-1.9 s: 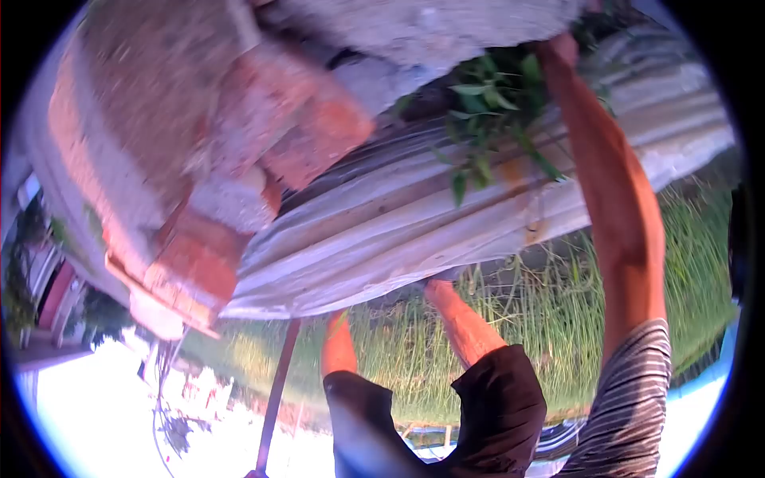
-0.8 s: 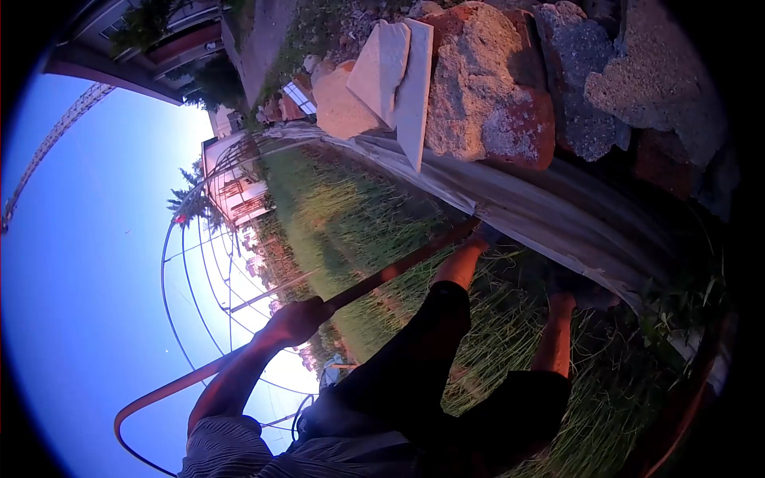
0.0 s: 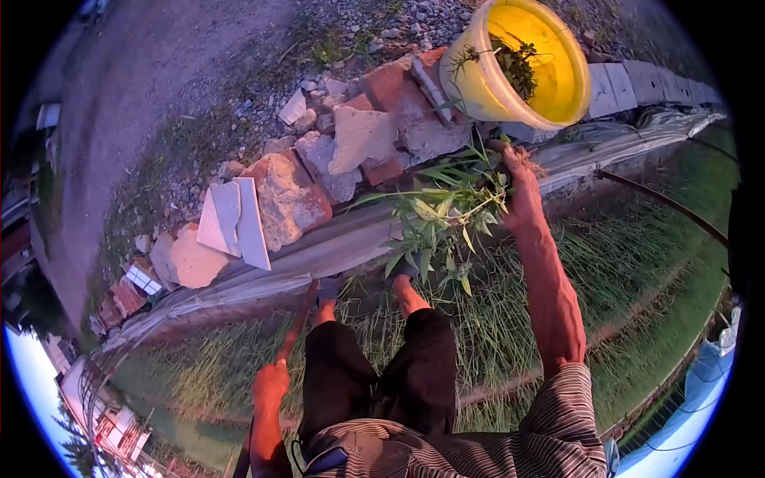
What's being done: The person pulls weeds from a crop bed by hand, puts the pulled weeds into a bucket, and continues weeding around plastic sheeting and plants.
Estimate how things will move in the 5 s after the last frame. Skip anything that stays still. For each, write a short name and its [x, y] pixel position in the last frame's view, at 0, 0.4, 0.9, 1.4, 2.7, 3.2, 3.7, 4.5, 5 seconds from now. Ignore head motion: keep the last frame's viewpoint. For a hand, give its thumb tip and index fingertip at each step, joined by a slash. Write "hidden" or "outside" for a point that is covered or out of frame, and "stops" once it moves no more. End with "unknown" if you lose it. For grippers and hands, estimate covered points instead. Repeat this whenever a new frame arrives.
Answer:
large leafy weed bunch: [454, 203] [620, 54] hidden hidden hidden hidden hidden hidden hidden
handful of grass and small weeds: hidden hidden hidden hidden [380, 259] [358, 267] [345, 275] [359, 289] [348, 284]
left hand: [281, 360]/[274, 372] [283, 361]/[276, 373] [278, 364]/[273, 377] [286, 360]/[282, 378] [282, 367]/[285, 379] [277, 370]/[279, 381] [277, 368]/[280, 380] [270, 373]/[269, 384] [276, 370]/[276, 379]
right hand: [511, 150]/[496, 145] [628, 54]/[629, 43] [572, 112]/[566, 88] [429, 267]/[425, 264] [385, 255]/[383, 256] [364, 262]/[363, 258] [358, 259]/[355, 263] [368, 273]/[364, 275] [350, 279]/[346, 278]

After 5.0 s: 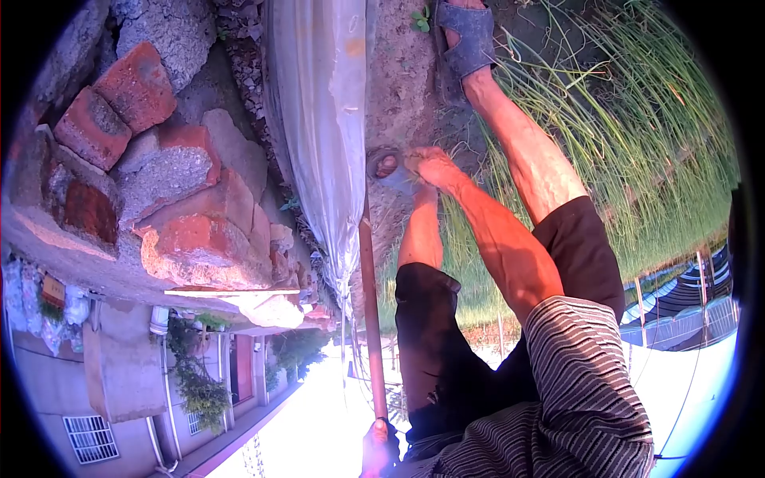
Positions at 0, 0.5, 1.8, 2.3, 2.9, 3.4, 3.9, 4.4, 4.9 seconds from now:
handful of grass and small weeds: [414, 165] [408, 154] [304, 115] [406, 105] outside outside outside outside outside
left hand: [383, 425]/[391, 432] [383, 425]/[391, 434] [377, 421]/[395, 435] [339, 331]/[339, 333] [291, 107]/[260, 104] [298, 104]/[292, 112] [301, 113]/[291, 120] [328, 136]/[310, 131] [277, 93]/[264, 115]
right hand: [407, 157]/[403, 157] [387, 130]/[395, 136] [287, 95]/[317, 112] [364, 54]/[377, 74] outside outside outside outside outside

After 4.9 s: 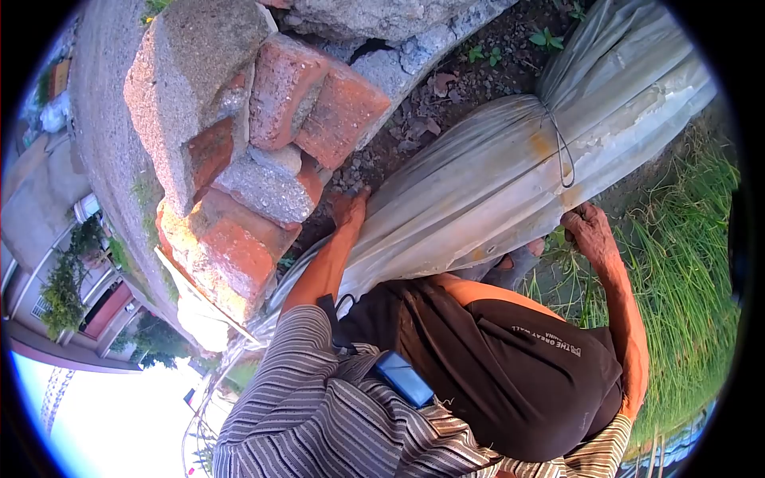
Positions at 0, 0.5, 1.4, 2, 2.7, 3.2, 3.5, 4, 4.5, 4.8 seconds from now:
handful of grass and small weeds: [570, 243] [567, 233] [561, 233] [576, 236] [573, 236] [581, 239] [580, 237] [584, 235] [606, 226] [596, 229]
flat stone shard: [351, 191] [421, 155] [388, 110] [360, 76] stops
small broad-leaved weed sprigs: [546, 39] [546, 39] [546, 39] [546, 39] [546, 39] [556, 41] [573, 7] [570, 9] [576, 19] [589, 26]
left hand: [364, 189]/[337, 191] [415, 165]/[414, 152] [436, 100]/[441, 72] [481, 60]/[475, 57] [515, 58]/[508, 52] [548, 35]/[549, 33] [563, 14]/outside [561, 5]/[558, 5] [571, 15]/[572, 13] [602, 40]/[595, 40]
right hand: [565, 216]/[563, 217] [564, 217]/[563, 221] [567, 222]/[562, 213] [581, 227]/[577, 217] [580, 232]/[575, 220] [591, 230]/[585, 226] [589, 230]/[583, 225] [591, 235]/[584, 231] [609, 228]/[603, 217] [605, 223]/[600, 215]

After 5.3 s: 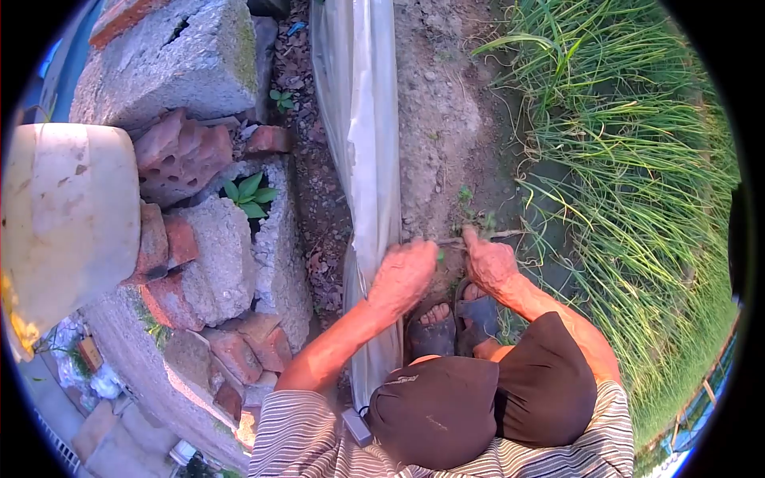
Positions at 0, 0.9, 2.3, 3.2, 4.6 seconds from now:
handful of grass and small weeds: [475, 233] [460, 233] [466, 267] [466, 262] [456, 297]
thin wooden stick: [484, 237] [484, 237] [487, 240] [442, 190] [441, 191]
small broad-leaved weed sprigs: [439, 255] [430, 255] [461, 259] [423, 234] [422, 233]
left hand: [426, 266]/[429, 260] [409, 265]/[413, 260] [441, 260]/[445, 254] [414, 246]/[408, 246] [412, 246]/[409, 239]
right hand: [474, 256]/[475, 242] [461, 234]/[454, 214] [469, 276]/[471, 268] [471, 271]/[468, 259] [458, 306]/[463, 298]

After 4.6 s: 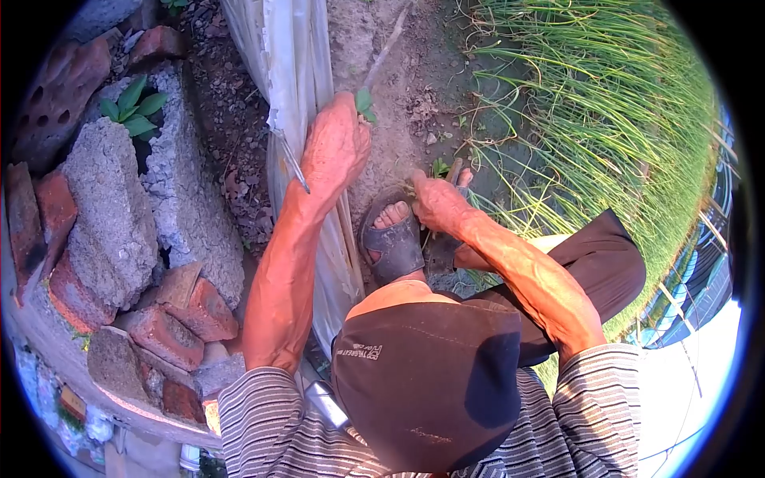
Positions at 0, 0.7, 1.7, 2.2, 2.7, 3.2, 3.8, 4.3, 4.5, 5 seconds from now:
handful of grass and small weeds: [412, 191] [415, 192] [440, 80] [516, 29] outside hidden hidden hidden hidden hidden
thin wooden stick: [384, 54] [384, 50] [391, 43] [386, 37] outside hidden hidden hidden hidden hidden
small broad-leaved weed sprigs: [365, 105] [364, 105] [365, 111] [352, 106] outside hidden hidden hidden hidden hidden
left hand: [354, 121]/[349, 114] [352, 120]/[351, 111] [352, 118]/[347, 118] [356, 111]/[360, 111] outside unknown
right hand: [417, 200]/[420, 191] [419, 204]/[424, 203] [442, 84]/[430, 77] [529, 34]/[508, 30] outside unknown

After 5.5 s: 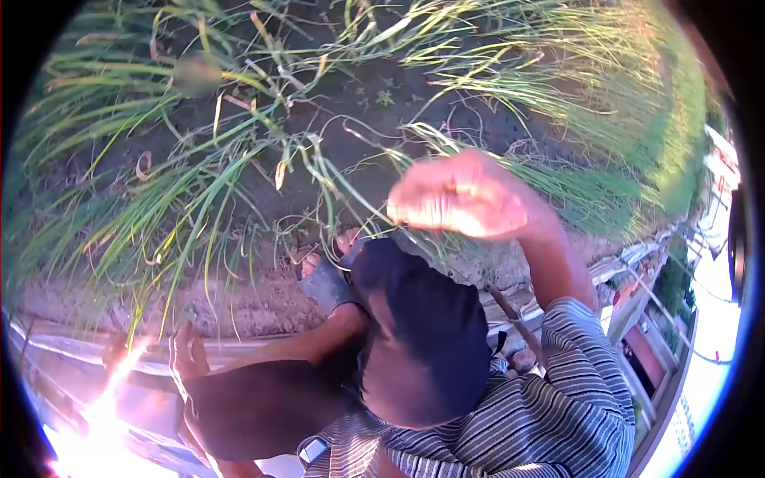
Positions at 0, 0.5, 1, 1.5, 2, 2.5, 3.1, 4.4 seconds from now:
left hand: [199, 340]/[186, 324] [200, 319]/[185, 292] [182, 341]/[168, 323] [187, 341]/[174, 324] [189, 346]/[175, 326] [190, 349]/[174, 328] [185, 346]/[171, 327] [193, 347]/[177, 326]
right hand: [408, 207]/[401, 208] [494, 199]/[494, 192] [478, 168]/[486, 163] [475, 197]/[472, 190] [455, 205]/[457, 203] [461, 202]/[465, 196] [449, 209]/[451, 206] [441, 173]/[446, 158]

